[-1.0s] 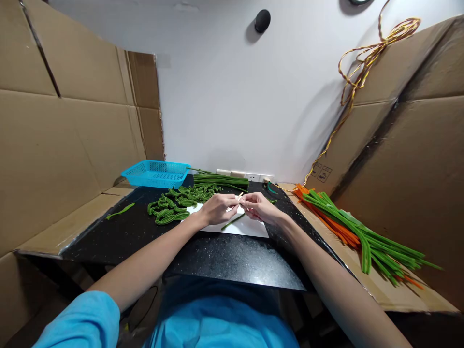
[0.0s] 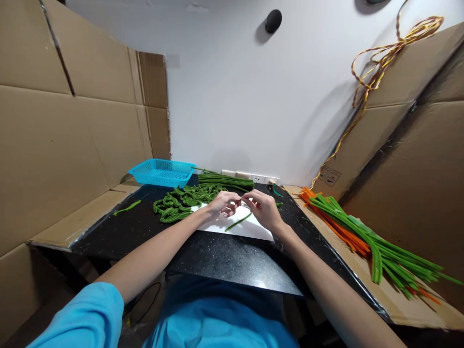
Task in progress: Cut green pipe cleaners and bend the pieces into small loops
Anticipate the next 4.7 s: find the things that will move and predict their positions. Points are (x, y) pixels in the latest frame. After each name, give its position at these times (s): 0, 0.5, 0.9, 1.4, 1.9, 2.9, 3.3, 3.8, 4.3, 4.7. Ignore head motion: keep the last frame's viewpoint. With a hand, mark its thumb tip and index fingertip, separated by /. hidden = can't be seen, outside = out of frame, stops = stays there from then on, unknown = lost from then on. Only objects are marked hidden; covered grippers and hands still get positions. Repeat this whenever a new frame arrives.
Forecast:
left hand: (241, 198)/(239, 203) (243, 199)/(241, 204) (242, 200)/(241, 205) (242, 202)/(242, 208) (244, 200)/(241, 209) (239, 202)/(237, 208) (242, 199)/(240, 204) (244, 199)/(242, 204) (242, 207)/(244, 210) (241, 197)/(240, 203)
right hand: (244, 199)/(242, 201) (243, 199)/(243, 203) (242, 199)/(243, 204) (241, 198)/(243, 206) (242, 198)/(246, 206) (242, 201)/(239, 204) (243, 199)/(243, 204) (242, 196)/(245, 205) (243, 199)/(251, 205) (242, 199)/(242, 203)

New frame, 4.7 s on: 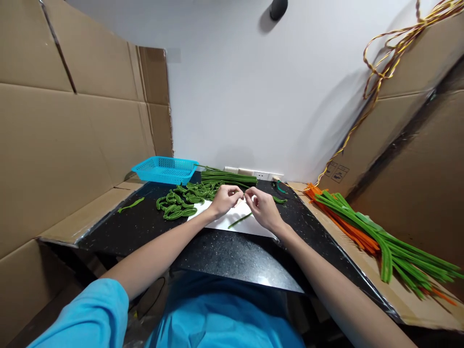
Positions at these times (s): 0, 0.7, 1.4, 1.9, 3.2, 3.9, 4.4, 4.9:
right hand: (245, 196)/(244, 199) (247, 195)/(247, 197) (248, 195)/(246, 200) (247, 196)/(247, 200) (247, 193)/(252, 202) (246, 196)/(256, 203) (247, 193)/(250, 203) (245, 196)/(255, 204)

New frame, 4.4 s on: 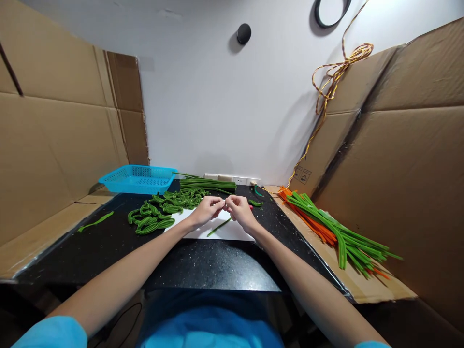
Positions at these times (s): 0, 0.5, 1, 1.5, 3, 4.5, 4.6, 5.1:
left hand: (228, 201)/(224, 211) (224, 206)/(221, 215) (222, 207)/(220, 215) (222, 205)/(220, 212) (220, 206)/(210, 211) (221, 205)/(216, 212) stops

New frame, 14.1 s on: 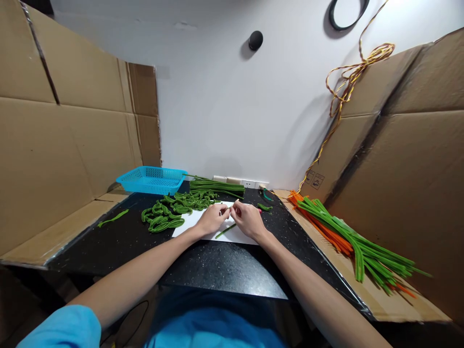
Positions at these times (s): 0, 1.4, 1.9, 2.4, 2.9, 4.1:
small green pipe cleaner loop: (230, 209) hidden (230, 209) (231, 206) (212, 199) hidden
left hand: (231, 210)/(224, 219) (231, 210)/(226, 218) (231, 204)/(228, 214) (232, 205)/(230, 208) (213, 186)/(208, 193) (223, 200)/(223, 206)
right hand: (231, 208)/(233, 214) (230, 209)/(231, 212) (232, 209)/(232, 211) (232, 207)/(232, 209) (234, 215)/(233, 217) (244, 198)/(238, 195)

